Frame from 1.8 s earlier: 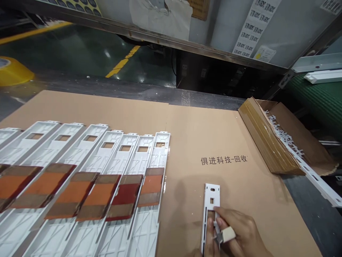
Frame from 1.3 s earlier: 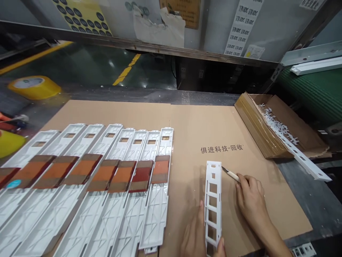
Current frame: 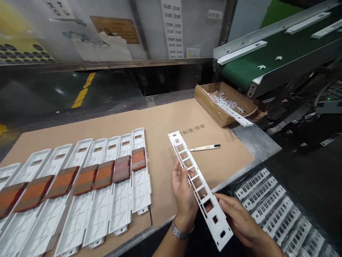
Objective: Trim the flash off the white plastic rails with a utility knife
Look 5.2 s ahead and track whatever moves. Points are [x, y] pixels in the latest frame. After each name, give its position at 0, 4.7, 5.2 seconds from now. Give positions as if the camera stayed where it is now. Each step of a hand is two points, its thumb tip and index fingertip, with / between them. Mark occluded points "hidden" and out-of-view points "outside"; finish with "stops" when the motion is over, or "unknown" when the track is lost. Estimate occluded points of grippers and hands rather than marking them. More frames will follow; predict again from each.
long solid white plastic rail: [243, 52] [215, 61] [182, 136]
right hand: [216, 199]/[204, 197] [198, 47]/[201, 36] [124, 51]/[149, 66]

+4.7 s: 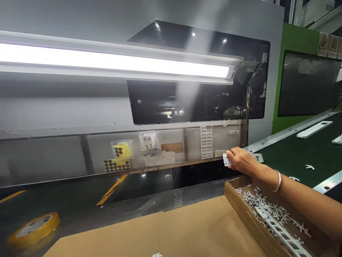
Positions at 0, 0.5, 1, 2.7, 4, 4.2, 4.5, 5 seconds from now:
long solid white plastic rail: [240, 159] outside outside hidden hidden hidden hidden hidden
right hand: [227, 164]/[228, 157] [180, 251]/[192, 222] outside unknown

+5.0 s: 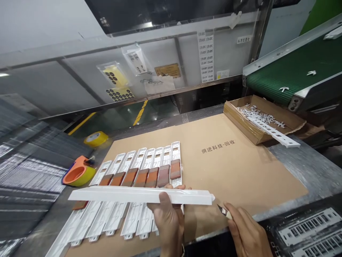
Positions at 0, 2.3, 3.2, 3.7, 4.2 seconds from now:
utility knife with cream handle: [226, 213] [236, 207] [213, 221] [213, 221] [219, 228]
long solid white plastic rail: [147, 195] [169, 168] [171, 173] [173, 173] hidden
left hand: [164, 193]/[159, 191] [153, 219]/[174, 174] [184, 179]/[178, 172] [186, 179]/[179, 169] unknown
right hand: [231, 223]/[225, 205] [218, 208]/[216, 196] [215, 219]/[223, 234] [215, 219]/[222, 234] [219, 229]/[219, 239]

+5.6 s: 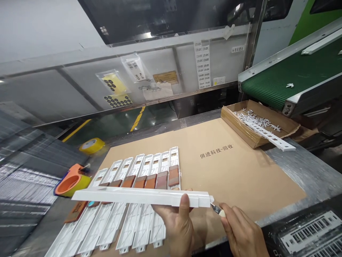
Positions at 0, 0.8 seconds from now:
utility knife with cream handle: [221, 212] [236, 211]
left hand: [186, 190]/[153, 188] [192, 195]/[170, 187]
right hand: [224, 221]/[219, 206] [220, 213]/[218, 202]

